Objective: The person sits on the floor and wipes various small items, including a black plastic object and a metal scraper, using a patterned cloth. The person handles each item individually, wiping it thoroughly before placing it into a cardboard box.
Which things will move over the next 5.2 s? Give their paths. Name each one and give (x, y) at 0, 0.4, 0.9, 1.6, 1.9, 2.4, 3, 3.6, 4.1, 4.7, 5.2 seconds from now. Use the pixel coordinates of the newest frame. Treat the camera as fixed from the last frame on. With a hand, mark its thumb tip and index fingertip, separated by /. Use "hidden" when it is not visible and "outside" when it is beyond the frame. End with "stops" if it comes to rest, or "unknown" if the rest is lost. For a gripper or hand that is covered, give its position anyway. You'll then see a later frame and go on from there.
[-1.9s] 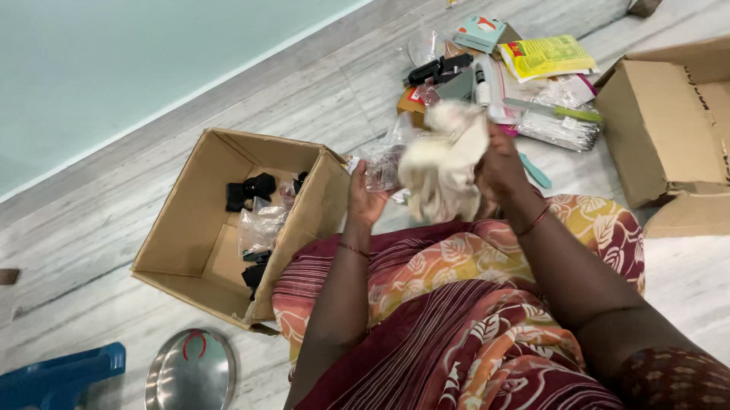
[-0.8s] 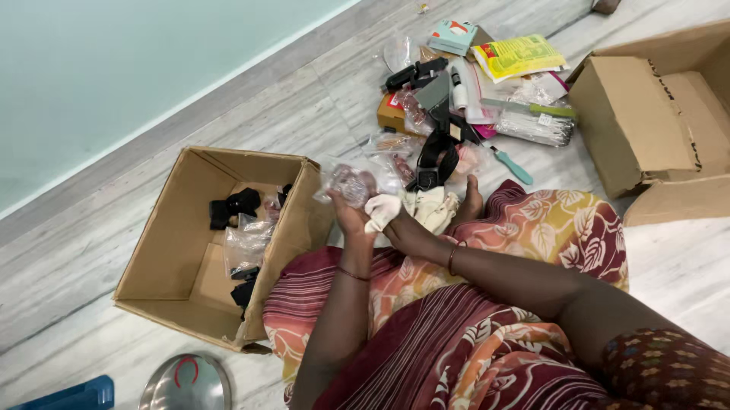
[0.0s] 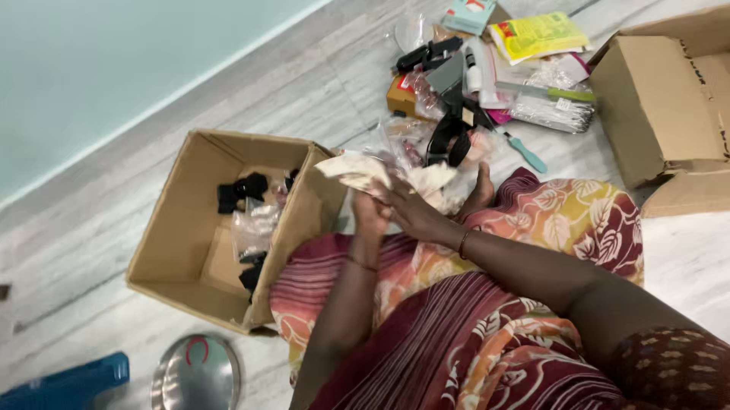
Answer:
cream patterned cloth: (394, 178) (422, 159) (436, 136) (434, 129) (433, 188) (416, 194) (409, 185) (415, 189) (423, 187) (424, 199) (406, 200)
clear zip bag of small round jars: (365, 163) (425, 192) (417, 186) (420, 184) (398, 172) (417, 151) (403, 172) (411, 184) (409, 176) (356, 202) (360, 206)
left hand: (358, 175)/(377, 163) (404, 179)/(423, 175) (394, 174)/(415, 166) (395, 173)/(417, 172) (363, 167)/(390, 158) (397, 169)/(401, 168) (399, 168)/(395, 169) (401, 172)/(402, 170) (388, 170)/(392, 169) (337, 197)/(333, 201) (350, 202)/(347, 203)
right hand: (385, 209)/(379, 178) (420, 170)/(420, 167) (418, 170)/(412, 159) (428, 158)/(432, 142) (429, 158)/(423, 145) (421, 160)/(431, 137) (416, 161)/(422, 145) (413, 173)/(415, 167) (428, 157)/(429, 156) (430, 204)/(422, 183) (352, 164)/(339, 152)

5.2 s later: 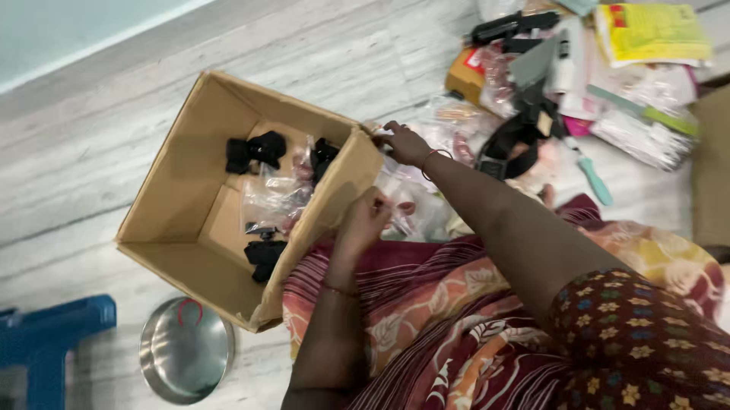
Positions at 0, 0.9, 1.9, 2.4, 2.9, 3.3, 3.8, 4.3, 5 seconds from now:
clear zip bag of small round jars: (401, 210) (413, 204) (428, 205) (430, 206) (430, 208) (431, 207) (423, 200) (425, 203) (451, 215)
small round jar with reddish contents: (382, 141) (446, 181) (471, 191) (460, 189) hidden hidden hidden hidden hidden
left hand: (391, 204)/(387, 204) (397, 188)/(398, 190) (414, 188)/(415, 188) (414, 187)/(415, 188) (416, 190)/(416, 192) (415, 191)/(415, 192) (408, 188)/(409, 188) (410, 190)/(414, 192) (429, 208)/(416, 194)
right hand: (391, 154)/(379, 139) (457, 187)/(451, 148) (475, 177)/(475, 166) (475, 182)/(459, 155) (452, 194)/(444, 179) (471, 191)/(470, 189) outside (458, 187)/(437, 191) (466, 201)/(468, 187)

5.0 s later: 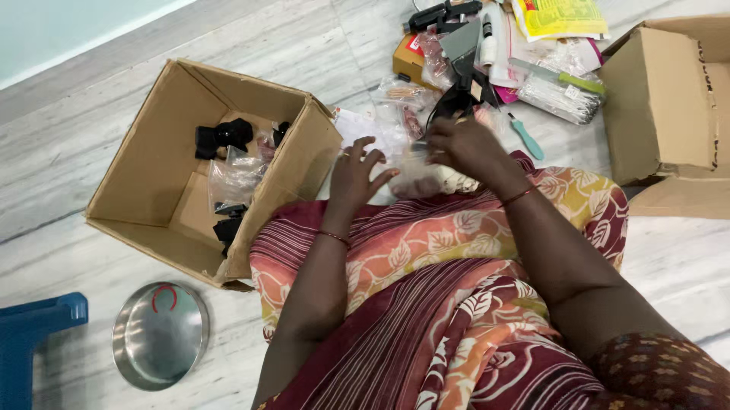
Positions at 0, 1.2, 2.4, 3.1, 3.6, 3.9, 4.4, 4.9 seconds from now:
cream patterned cloth: (452, 179) (452, 179) (452, 179) (452, 179) (452, 179) (452, 179) (452, 179) (460, 161)
clear zip bag of small round jars: (417, 179) (413, 169) (409, 158) (412, 130) (412, 156) (405, 127) (422, 150) (356, 114)
left hand: (396, 172)/(382, 159) (390, 152)/(381, 133) (396, 152)/(394, 150) (384, 109)/(376, 108) (363, 126)/(361, 128) (360, 126)/(361, 127) (394, 141)/(408, 116) (338, 122)/(353, 97)
right hand: (431, 163)/(433, 149) (439, 147)/(434, 141) (445, 139)/(438, 133) (438, 118)/(440, 112) (433, 118)/(442, 116) (435, 115)/(440, 114) (398, 96)/(385, 80) (436, 181)/(437, 175)

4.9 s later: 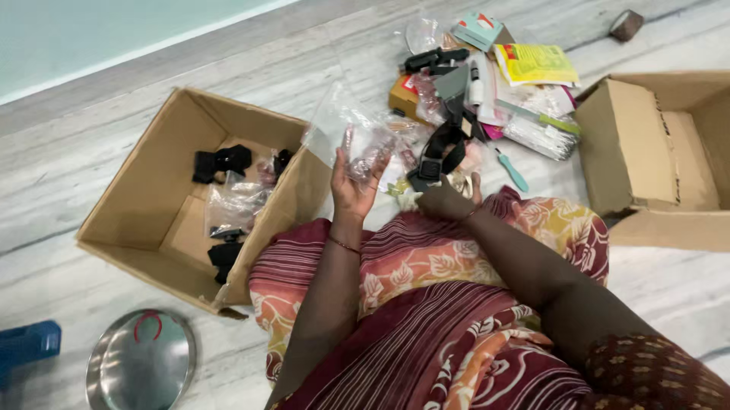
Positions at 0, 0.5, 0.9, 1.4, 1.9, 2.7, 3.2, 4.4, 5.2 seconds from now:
cream patterned cloth: (447, 189) (503, 171) (417, 195) (441, 154) (408, 188) (391, 202) (425, 186) (426, 168) (399, 174)
clear zip bag of small round jars: (354, 142) (373, 141) (361, 154) (365, 143) (393, 131) (378, 149) (387, 167) (391, 188) (396, 190)
left hand: (337, 149)/(351, 127) (346, 149)/(358, 129) (346, 154)/(359, 143) (343, 150)/(366, 135) (366, 157)/(395, 141) (360, 170)/(383, 162) (357, 158)/(385, 156) (373, 167)/(392, 154) (386, 165)/(401, 161)
right hand: (424, 210)/(424, 204) (468, 142)/(471, 135) (423, 199)/(420, 193) (487, 133)/(494, 123) (388, 213)/(377, 187) (388, 187)/(388, 161) (421, 156)/(419, 157) (406, 175)/(410, 152) (396, 190)/(407, 156)

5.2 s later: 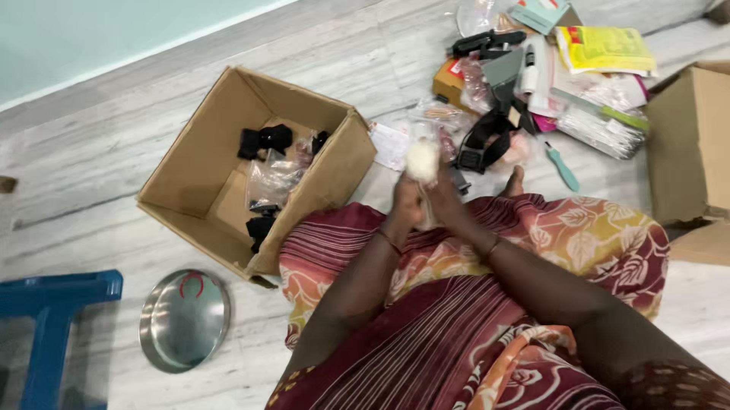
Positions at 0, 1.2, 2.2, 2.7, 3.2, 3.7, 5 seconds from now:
cream patterned cloth: (423, 169) (539, 135) (522, 141) (452, 163) (469, 165) (466, 135) (486, 106)
clear zip bag of small round jars: (420, 182) (290, 155) stops
clear zip bag of small reddish items: (443, 143) (443, 143) (425, 150) (449, 171) (451, 176) (419, 157) (427, 141)
left hand: (411, 157)/(427, 152) (421, 189)/(422, 160) (412, 170)/(397, 153) (410, 151)/(411, 139) (369, 153)/(409, 140) (368, 164)/(405, 152) (382, 145)/(407, 129)
right hand: (420, 184)/(433, 148) (581, 101)/(567, 84) (552, 106)/(539, 94) (444, 164)/(468, 119) (467, 148)/(464, 135) (440, 164)/(455, 127) (477, 135)/(490, 117)

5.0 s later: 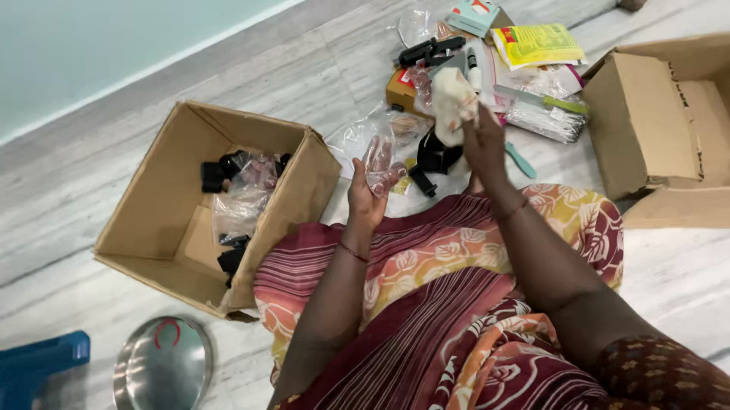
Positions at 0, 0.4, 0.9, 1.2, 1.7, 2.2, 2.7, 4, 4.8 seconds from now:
cream patterned cloth: (453, 105) (403, 170) (396, 178) (434, 155) (412, 203) (419, 186) (412, 186) (419, 185) (424, 187)
clear zip bag of small reddish items: (371, 154) (375, 142) (370, 151) (420, 195) (400, 168) (400, 134) (387, 135) (395, 152) (390, 165)
left hand: (353, 155)/(376, 136) (366, 161)/(391, 162) (357, 171)/(385, 167) (402, 175)/(421, 175) (373, 153)/(390, 158) (403, 173)/(413, 157) (373, 164)/(413, 162) (392, 169)/(421, 167) (365, 171)/(403, 160)
right hand: (448, 134)/(459, 115) (393, 193)/(383, 171) (381, 209)/(367, 189) (426, 147)/(423, 126) (424, 160)/(422, 162) (409, 170)/(402, 153) (404, 179)/(398, 152) (415, 182)/(412, 157) (417, 165)/(416, 149)

